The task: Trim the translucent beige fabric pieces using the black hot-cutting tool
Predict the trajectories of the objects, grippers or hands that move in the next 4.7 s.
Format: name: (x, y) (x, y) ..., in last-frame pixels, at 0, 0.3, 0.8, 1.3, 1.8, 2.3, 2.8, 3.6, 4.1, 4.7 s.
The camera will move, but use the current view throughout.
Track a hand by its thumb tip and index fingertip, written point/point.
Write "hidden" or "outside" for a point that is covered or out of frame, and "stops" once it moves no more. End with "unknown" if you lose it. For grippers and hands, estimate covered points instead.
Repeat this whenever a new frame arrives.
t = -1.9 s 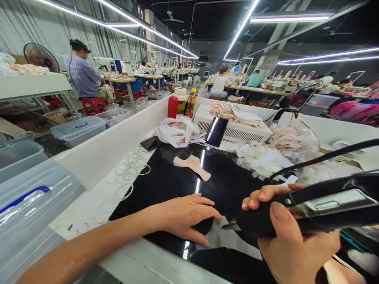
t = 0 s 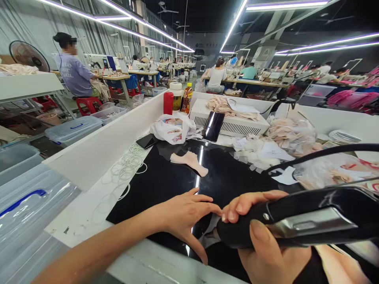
black hot-cutting tool: (299, 219) (294, 225) (329, 212) (321, 199) (302, 192) (303, 201) (315, 217) (334, 241) (354, 231) (333, 214)
translucent beige fabric piece: (212, 234) (208, 236) (222, 226) (209, 217) (210, 221) (209, 221) (209, 222) (210, 222) (217, 218) (219, 229)
left hand: (210, 270)/(229, 216) (209, 270)/(230, 216) (201, 233)/(198, 230) (197, 198)/(201, 195) (218, 262)/(219, 212) (216, 262)/(219, 212) (217, 256)/(220, 210) (218, 260)/(222, 214) (206, 212)/(210, 214) (212, 234)/(220, 230)
right hand: (249, 213)/(263, 201) (242, 217)/(255, 204) (276, 200)/(298, 191) (266, 189)/(289, 184) (253, 185)/(277, 181) (253, 192)/(274, 186) (260, 206)/(276, 196) (268, 225)/(283, 212) (287, 212)/(312, 204) (266, 203)/(292, 195)

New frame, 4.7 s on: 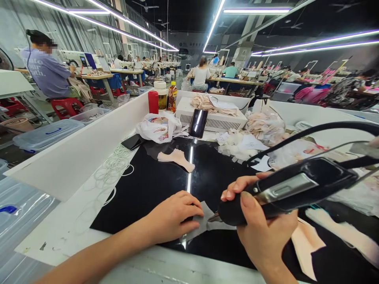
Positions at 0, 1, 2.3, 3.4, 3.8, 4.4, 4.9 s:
black hot-cutting tool: (287, 190) (293, 196) (287, 219) (309, 200) (323, 200) (335, 199) (321, 187)
translucent beige fabric piece: (206, 219) (208, 217) (205, 219) (210, 218) (214, 218) (214, 218) (207, 220)
left hand: (200, 225)/(206, 220) (200, 237)/(211, 226) (202, 256)/(213, 226) (207, 256)/(214, 232) (207, 255)/(215, 233) (207, 255)/(215, 234) (196, 208)/(199, 201)
right hand: (239, 188)/(259, 179) (244, 190)/(264, 182) (239, 216)/(250, 199) (257, 191)/(277, 184) (266, 190)/(288, 184) (275, 187)/(302, 184) (277, 184)/(298, 182)

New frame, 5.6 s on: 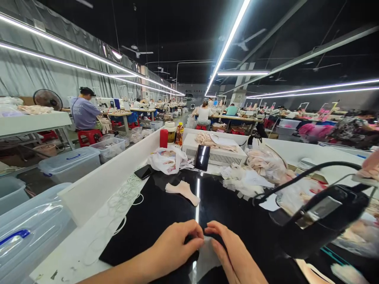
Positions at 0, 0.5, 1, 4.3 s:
translucent beige fabric piece: (206, 256) (183, 196) (185, 189) (186, 189)
left hand: (201, 243)/(202, 245) (181, 195)/(182, 189) (187, 185)/(187, 181) outside
right hand: (215, 241)/(209, 227) (194, 199)/(191, 203) (190, 191)/(190, 196) outside

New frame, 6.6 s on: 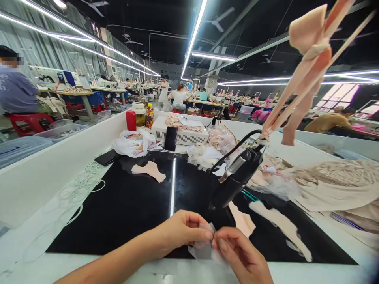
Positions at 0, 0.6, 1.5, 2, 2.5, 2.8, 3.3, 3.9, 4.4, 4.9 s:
translucent beige fabric piece: (205, 246) (170, 232) (163, 225) (163, 225) (164, 223) (165, 220) stops
translucent beige fabric strip: hidden hidden hidden hidden hidden hidden (268, 211) (258, 206) (281, 213) (309, 220)
left hand: (219, 239)/(211, 237) (175, 216)/(170, 220) (164, 210)/(163, 214) (164, 209)/(164, 214) (165, 207)/(164, 211) (164, 200)/(161, 204) (163, 194)/(159, 198) (164, 197)/(161, 200) stops
right hand: (220, 238)/(214, 241) (191, 232)/(188, 237) (188, 234)/(187, 245) (190, 234)/(189, 245) (190, 234)/(189, 247) (192, 236)/(185, 235) (266, 220)/(260, 218) (252, 213)/(255, 210) (282, 204)/(283, 202) (348, 211)/(348, 207)

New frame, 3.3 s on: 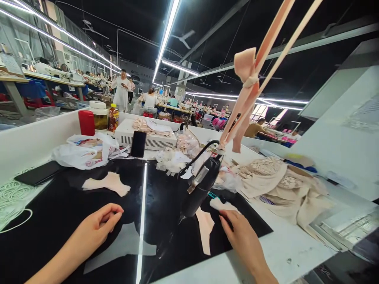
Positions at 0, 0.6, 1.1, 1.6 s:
translucent beige fabric strip: (224, 207) (217, 203) (232, 205) (249, 208)
right hand: (222, 216)/(219, 214) (213, 210)/(215, 207) (233, 198)/(234, 196) (268, 196)/(268, 193)

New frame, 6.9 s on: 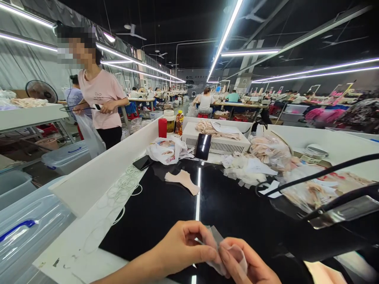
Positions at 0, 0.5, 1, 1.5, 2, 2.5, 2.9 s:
translucent beige fabric piece: (218, 251) (208, 255) (210, 243) (206, 242) stops
left hand: (224, 257)/(211, 250) (222, 253)/(214, 257) (207, 238)/(205, 232) (197, 238)/(196, 244) (198, 239)/(197, 245) stops

